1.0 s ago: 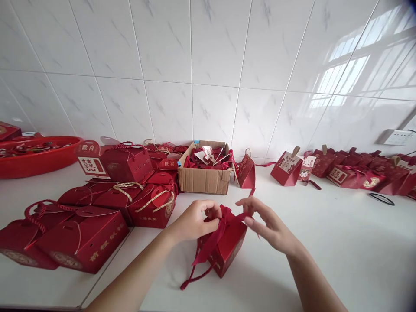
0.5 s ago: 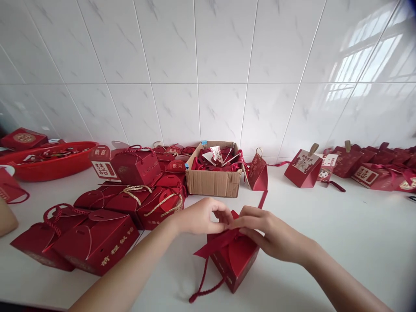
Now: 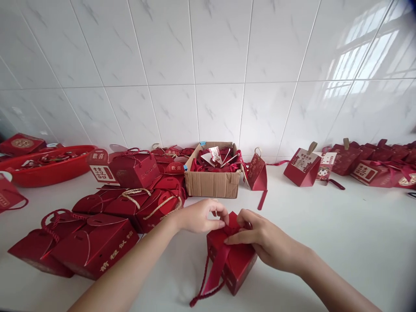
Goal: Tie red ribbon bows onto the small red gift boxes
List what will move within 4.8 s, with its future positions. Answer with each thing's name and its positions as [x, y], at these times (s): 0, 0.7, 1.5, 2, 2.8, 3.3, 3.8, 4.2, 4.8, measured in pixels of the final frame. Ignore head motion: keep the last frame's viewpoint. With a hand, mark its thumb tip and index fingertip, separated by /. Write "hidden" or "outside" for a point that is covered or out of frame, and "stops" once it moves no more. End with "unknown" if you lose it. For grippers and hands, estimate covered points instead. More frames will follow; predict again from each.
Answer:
red satin ribbon: [225, 240] [229, 241] [231, 243] [233, 235] [238, 237] [237, 233] [239, 234] [239, 235] [239, 238]
left hand: [226, 225]/[228, 228] [227, 231]/[226, 233] [231, 228]/[223, 233] [235, 225]/[221, 227] [243, 236]/[233, 232] [238, 224]/[231, 233] [241, 233]/[217, 229] [240, 228]/[231, 235] [240, 232]/[219, 232]
right hand: [247, 235]/[223, 244] [246, 235]/[227, 249] [247, 234]/[227, 249] [249, 230]/[237, 238] [248, 220]/[250, 219] [247, 222]/[252, 228] [250, 218]/[258, 224] [249, 217]/[254, 227] [247, 220]/[260, 231]

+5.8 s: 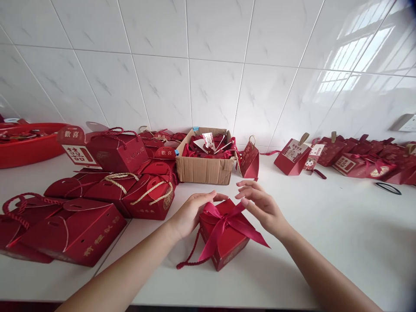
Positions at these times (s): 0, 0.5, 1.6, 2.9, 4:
small red gift box with cord handle: [224, 237] [222, 235] [285, 167] stops
red satin ribbon: [225, 219] [214, 221] [288, 158] stops
small red gift box with cord handle: [120, 152] [120, 152] [120, 152] [106, 131] [230, 212]
left hand: [216, 192]/[228, 198] [207, 200]/[207, 211] [208, 191]/[208, 194] [117, 139]/[48, 89] [234, 228]/[230, 224]
right hand: [242, 200]/[236, 201] [226, 219]/[224, 220] [248, 190]/[248, 193] [250, 191]/[248, 188] [220, 159]/[223, 159]

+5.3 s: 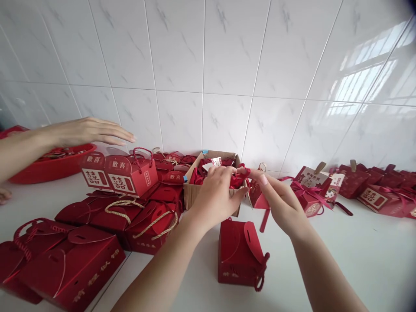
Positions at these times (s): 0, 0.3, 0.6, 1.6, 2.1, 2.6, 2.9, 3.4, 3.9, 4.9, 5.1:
small red gift box with cord handle: [239, 253] [239, 253] [239, 253] [239, 253] [239, 253] [247, 244] [249, 243] [248, 243] [249, 244] [246, 255] [246, 255]
red satin ribbon: [242, 174] [262, 171] [281, 165] [326, 197] [345, 219] [348, 239] [327, 239] [318, 241] [313, 242] [300, 245] [301, 243]
left hand: [246, 187]/[242, 179] [250, 182]/[254, 191] [242, 174]/[245, 187] [223, 185]/[203, 200] [238, 216]/[232, 216] [256, 306]/[257, 297] outside/[246, 303] outside/[243, 296] outside/[247, 310] [250, 241]/[241, 241] [250, 234]/[246, 244]
right hand: [261, 178]/[243, 167] [292, 174]/[283, 153] [312, 163]/[319, 158] unknown

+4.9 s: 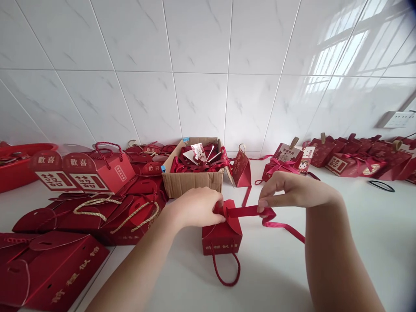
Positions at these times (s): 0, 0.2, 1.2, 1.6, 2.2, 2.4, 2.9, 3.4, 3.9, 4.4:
small red gift box with cord handle: [222, 231] [222, 231] [222, 230] [219, 229] [215, 227] [214, 228] [213, 231] [216, 232] [217, 229] [218, 229]
red satin ribbon: [265, 214] [266, 212] [237, 209] [251, 207] [243, 229] [237, 231] [237, 232] [241, 231] [236, 221] [227, 216]
left hand: [224, 218]/[217, 219] [225, 212]/[223, 221] [223, 180]/[220, 191] [214, 225]/[197, 226] [199, 203]/[189, 216] [199, 203]/[190, 218] [198, 208]/[187, 222] [202, 204]/[191, 214] [195, 192]/[189, 197] [157, 142]/[156, 157]
right hand: [262, 208]/[258, 216] [262, 206]/[258, 212] [234, 197]/[231, 200] [322, 176]/[317, 192] [211, 190]/[225, 202] [207, 198]/[220, 207] [206, 200]/[218, 211] [208, 200]/[213, 210] [212, 193]/[214, 197] [237, 223]/[240, 217]

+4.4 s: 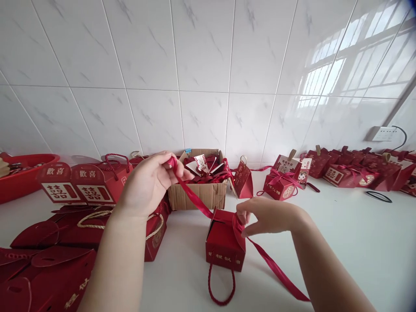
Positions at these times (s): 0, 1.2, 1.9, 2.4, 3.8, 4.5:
red satin ribbon: [237, 225] [242, 224] [238, 214] [240, 217] [237, 210] [241, 211]
left hand: [172, 154]/[172, 168] [201, 229]/[199, 230] [199, 208]/[181, 208] [205, 215]/[189, 217] [202, 207]/[182, 217] [213, 182]/[216, 195]
right hand: [245, 234]/[247, 227] [246, 232]/[240, 221] [254, 215]/[265, 218] [251, 216]/[263, 219] [260, 189]/[252, 192] [256, 198]/[252, 200]

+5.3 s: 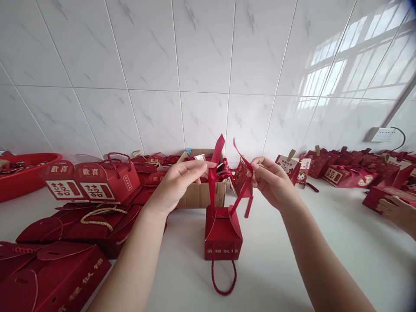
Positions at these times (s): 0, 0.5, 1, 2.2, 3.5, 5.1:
red satin ribbon: [239, 198] [233, 188] [243, 194] [248, 199] [234, 178] [233, 181]
left hand: [206, 164]/[215, 165] [211, 171]/[214, 165] [210, 172]/[213, 166] [215, 171]/[217, 168] [234, 180]/[228, 177] [216, 186]/[210, 199]
right hand: [252, 166]/[253, 168] [245, 187]/[245, 162] [260, 160]/[262, 165] [258, 162]/[258, 167] [237, 178]/[235, 184] [254, 179]/[247, 181]

